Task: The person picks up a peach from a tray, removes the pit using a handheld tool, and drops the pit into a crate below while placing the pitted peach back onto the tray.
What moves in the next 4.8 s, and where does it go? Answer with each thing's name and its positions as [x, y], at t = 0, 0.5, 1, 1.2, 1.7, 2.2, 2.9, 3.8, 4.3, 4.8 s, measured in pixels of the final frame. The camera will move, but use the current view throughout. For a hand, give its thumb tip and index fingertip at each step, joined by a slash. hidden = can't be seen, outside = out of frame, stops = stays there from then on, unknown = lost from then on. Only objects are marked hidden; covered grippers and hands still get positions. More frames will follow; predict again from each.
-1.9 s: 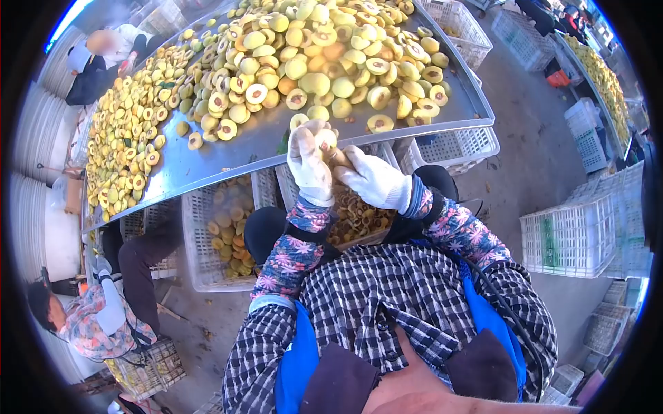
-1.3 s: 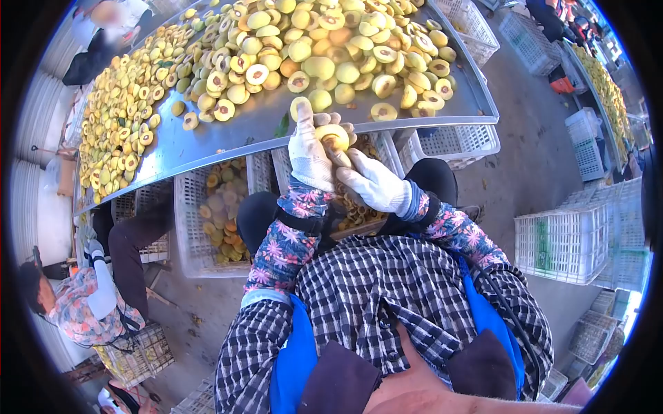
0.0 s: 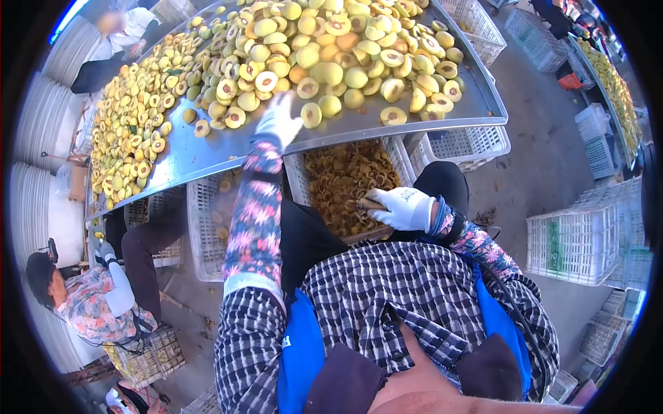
wooden-handled pitting tool: [369, 204] [367, 150] [353, 145] [354, 152] [364, 162] [391, 191] [381, 187] [371, 155] [369, 167] [370, 162]
yellow peach half: [311, 115] [313, 112] [341, 131] [345, 135] [349, 135] hidden hidden hidden hidden hidden
yellow peach half: [308, 88] [308, 88] [308, 88] [308, 88] [308, 88] [308, 88] [310, 104] [348, 145] [350, 161] [348, 157]
left hand: [299, 119]/[289, 92] [310, 104]/[320, 96] [312, 108]/[333, 111] [324, 110]/[341, 115] [324, 112]/[343, 114] [257, 139]/[242, 122] [315, 112]/[307, 103] [326, 132]/[346, 122] [318, 125]/[349, 136] [321, 124]/[339, 141]
right hand: [373, 215]/[371, 199] [371, 170]/[372, 154] [351, 165]/[360, 139] [353, 169]/[356, 134] [373, 165]/[363, 185] [394, 204]/[398, 192] [383, 201]/[388, 190] [369, 172]/[378, 156] [371, 182]/[378, 162] [369, 181]/[378, 161]

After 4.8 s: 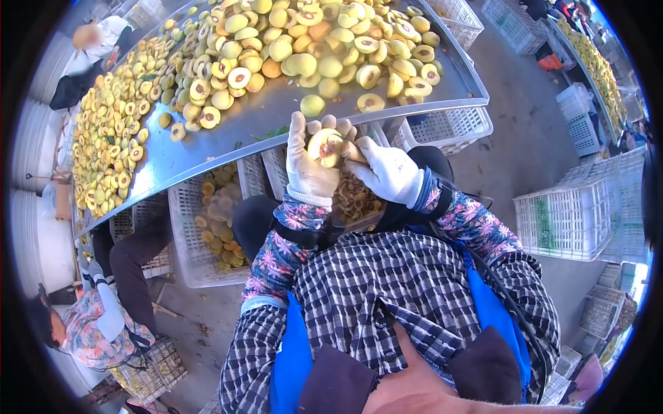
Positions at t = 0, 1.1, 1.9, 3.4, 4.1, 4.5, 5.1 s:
wooden-handled pitting tool: [349, 151] [340, 156] [339, 167] [338, 136] [340, 160] [361, 177] [364, 172]
yellow-green peach half: [312, 106] [312, 106] [312, 106] [319, 125] [326, 137] hidden hidden
left hand: [295, 116]/[314, 131] [269, 129]/[311, 123] [301, 117]/[326, 132] [283, 106]/[314, 101] [299, 111]/[323, 114] [252, 170]/[248, 170] [206, 139]/[183, 119]
right hand: [350, 171]/[357, 149] [339, 173]/[348, 167] [346, 169]/[344, 192] [339, 155]/[348, 136] [352, 154]/[347, 182] [368, 191]/[373, 193] [369, 186]/[376, 177]

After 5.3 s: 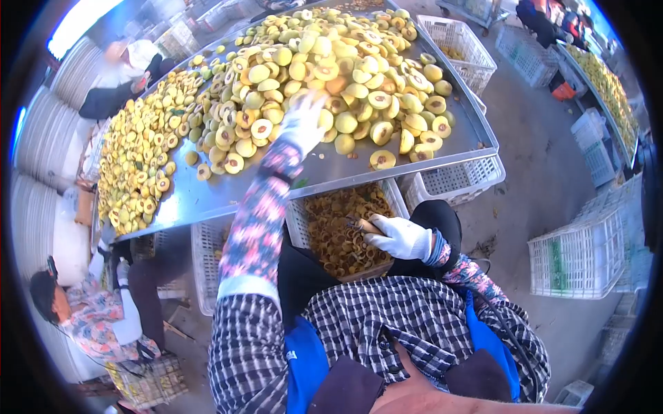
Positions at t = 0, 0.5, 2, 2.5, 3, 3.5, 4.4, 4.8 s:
wooden-handled pitting tool: [366, 226] hidden [341, 198] [341, 201] [342, 206] [344, 200] [344, 209] [338, 211]
left hand: [322, 123]/[324, 97] [328, 118]/[327, 115] [305, 179]/[324, 169] [304, 180]/[324, 170] [313, 183]/[325, 178] [326, 190]/[322, 171] [314, 180]/[328, 183] [314, 184]/[327, 184]
right hand: [369, 241]/[376, 232] [360, 243]/[361, 242] [336, 212]/[340, 195] [341, 216]/[347, 203] [341, 219]/[350, 211] [343, 209]/[347, 207] [343, 221]/[349, 216] [340, 222]/[341, 230]

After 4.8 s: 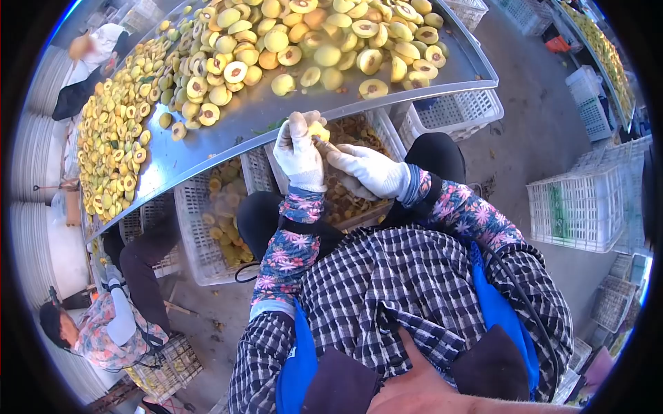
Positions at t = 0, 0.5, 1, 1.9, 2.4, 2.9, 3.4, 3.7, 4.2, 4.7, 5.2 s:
wooden-handled pitting tool: [325, 148] [325, 148] [322, 178] [350, 180] [343, 150] [316, 129] [340, 121] [333, 133] [327, 149] [330, 151] [356, 182]
yellow peach half: [317, 131] [317, 131] [316, 164] hidden hidden hidden hidden hidden hidden hidden hidden
yellow peach half: [283, 85] [283, 85] [283, 85] [283, 85] [270, 88] [301, 120] [306, 127] [308, 128] [312, 136] [322, 140] hidden
left hand: [294, 118]/[310, 118] [287, 110]/[310, 114] [297, 138]/[313, 144] [279, 87]/[267, 63] [247, 76]/[274, 70] [264, 104]/[303, 99] [279, 115]/[303, 97] [273, 110]/[304, 103] [279, 112]/[302, 116] [305, 111]/[324, 122] [226, 142]/[210, 132]
right hand: [329, 160]/[332, 171] [332, 146]/[331, 170] [327, 178]/[330, 203] [361, 199]/[348, 173] [352, 168]/[350, 147] [322, 150]/[330, 132] [343, 140]/[346, 114] [335, 151]/[341, 133] [328, 165]/[331, 147] [338, 154]/[333, 174] [369, 201]/[353, 178]

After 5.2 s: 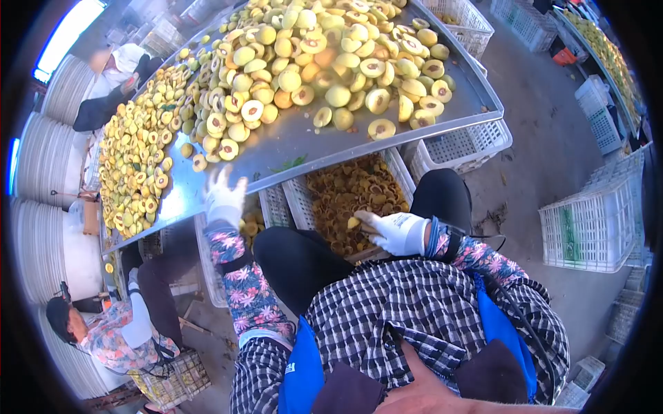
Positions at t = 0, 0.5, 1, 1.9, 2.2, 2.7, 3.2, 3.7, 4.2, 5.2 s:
wooden-handled pitting tool: [364, 220] [360, 218] [370, 194] [347, 180] [345, 194] [404, 171] [389, 19] [354, 24] [368, 16] [393, 106]
yellow peach half: [322, 117] [322, 116] [322, 137] [334, 166] [334, 169] hidden hidden hidden hidden hidden
heap of peach halves: [314, 64] [314, 64] [314, 64] [314, 64] [314, 64] [314, 64] [296, 66] [314, 67] [325, 77] [325, 73]
left hand: [243, 180]/[229, 169] [326, 125]/[318, 106] [307, 128]/[318, 111] [315, 143]/[335, 149] [308, 145]/[332, 149] [232, 208]/[216, 198] [200, 143]/[196, 137] [262, 108]/[255, 109] [233, 62]/[229, 62] [336, 121]/[326, 96]
right hand: [376, 239]/[361, 216] [370, 234]/[352, 214] [376, 219]/[370, 206] [349, 193]/[347, 185] [360, 198]/[351, 209] [401, 185]/[405, 171] [383, 31]/[389, 21] [350, 36]/[358, 28] [366, 27]/[373, 19] [385, 128]/[381, 110]

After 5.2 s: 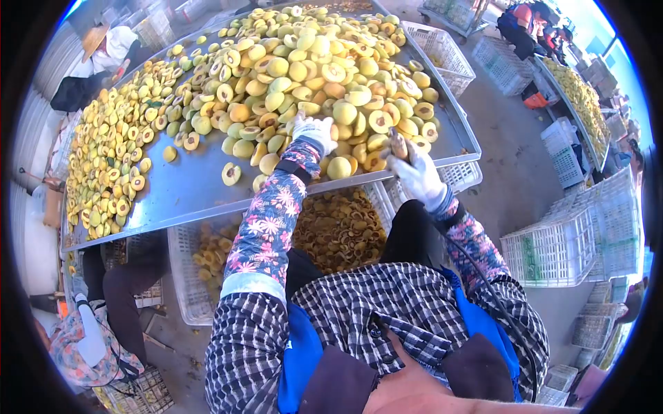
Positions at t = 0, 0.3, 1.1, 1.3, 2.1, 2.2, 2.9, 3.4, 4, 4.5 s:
wooden-handled pitting tool: [399, 145] [397, 187] [348, 198] [355, 187] [349, 202] [348, 203] [348, 204] hidden hidden [343, 209]
yellow-orange peach half: hidden [338, 137] [333, 189] [341, 179] [337, 199] [336, 198] [337, 190] [320, 188] [296, 182] [336, 198]
left hand: [336, 147]/[329, 124] [336, 143]/[341, 120] [310, 165]/[333, 167] [316, 169]/[332, 159] [324, 183]/[338, 182] [326, 183]/[337, 182] [318, 180]/[333, 172] [339, 181]/[330, 168] [311, 171]/[307, 165] [316, 178]/[331, 185]
right hand: [392, 160]/[388, 146] [395, 202]/[389, 184] [352, 212]/[354, 194] [355, 204]/[359, 185] [355, 216]/[358, 204] [354, 219]/[356, 206] [350, 217]/[353, 206] [341, 212]/[333, 208] [301, 166]/[308, 155] [346, 217]/[344, 227]

